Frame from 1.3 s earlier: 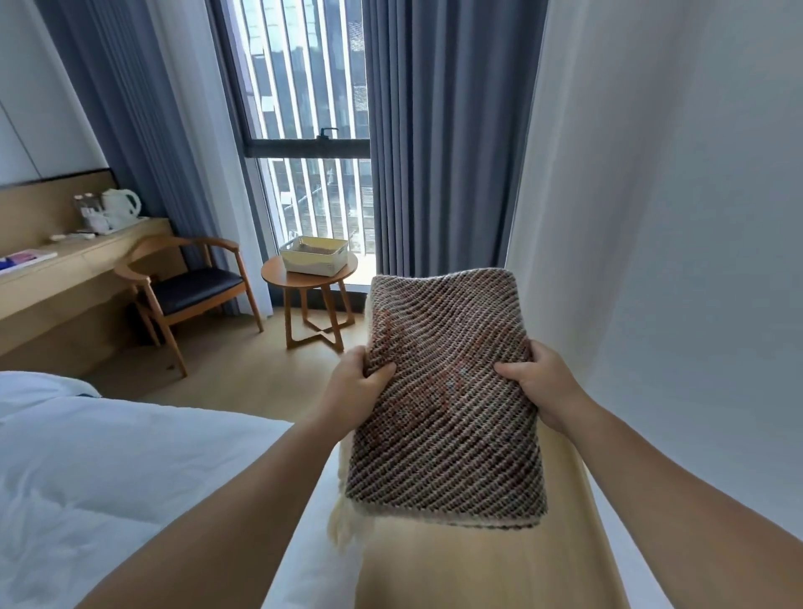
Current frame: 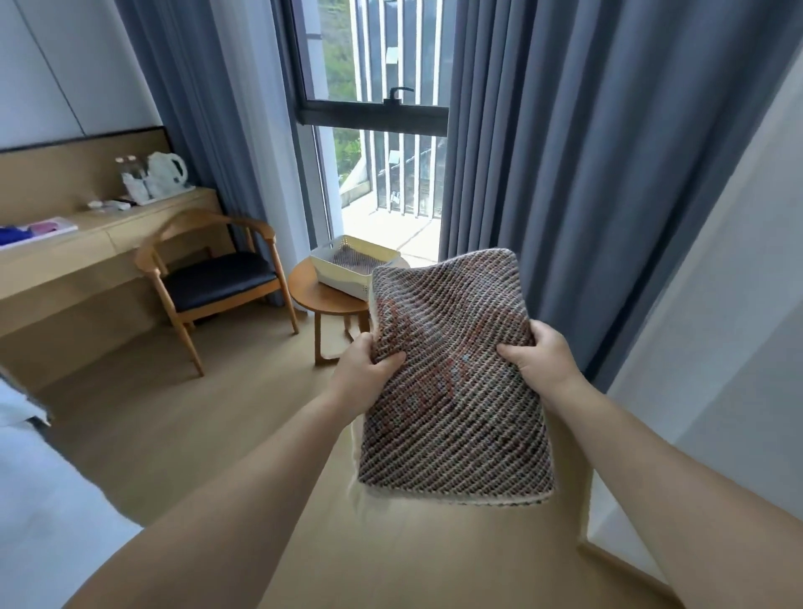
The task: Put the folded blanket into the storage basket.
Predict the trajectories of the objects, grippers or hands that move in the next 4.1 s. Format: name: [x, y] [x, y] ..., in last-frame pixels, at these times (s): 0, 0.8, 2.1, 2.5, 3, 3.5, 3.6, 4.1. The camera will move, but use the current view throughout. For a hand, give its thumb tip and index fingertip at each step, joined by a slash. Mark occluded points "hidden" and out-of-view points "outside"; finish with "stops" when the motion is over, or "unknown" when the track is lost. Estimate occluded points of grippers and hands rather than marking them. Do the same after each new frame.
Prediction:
folded woven blanket: [454, 374] [399, 248] [376, 191] [360, 234] [360, 254] [360, 264] [361, 266] [356, 256]
left hand: [406, 354]/[397, 342] [376, 237]/[371, 231] [359, 190]/[355, 190] [347, 239]/[343, 242] [342, 259]/[337, 262] [341, 258]/[329, 258] [341, 259]/[330, 260] [366, 263]/[352, 262]
right hand: [497, 348]/[498, 332] [423, 230]/[424, 221] [386, 181]/[386, 177] [365, 222]/[362, 219] [363, 243]/[360, 241] [345, 250]/[341, 243] [347, 252]/[343, 245] [372, 256]/[371, 256]

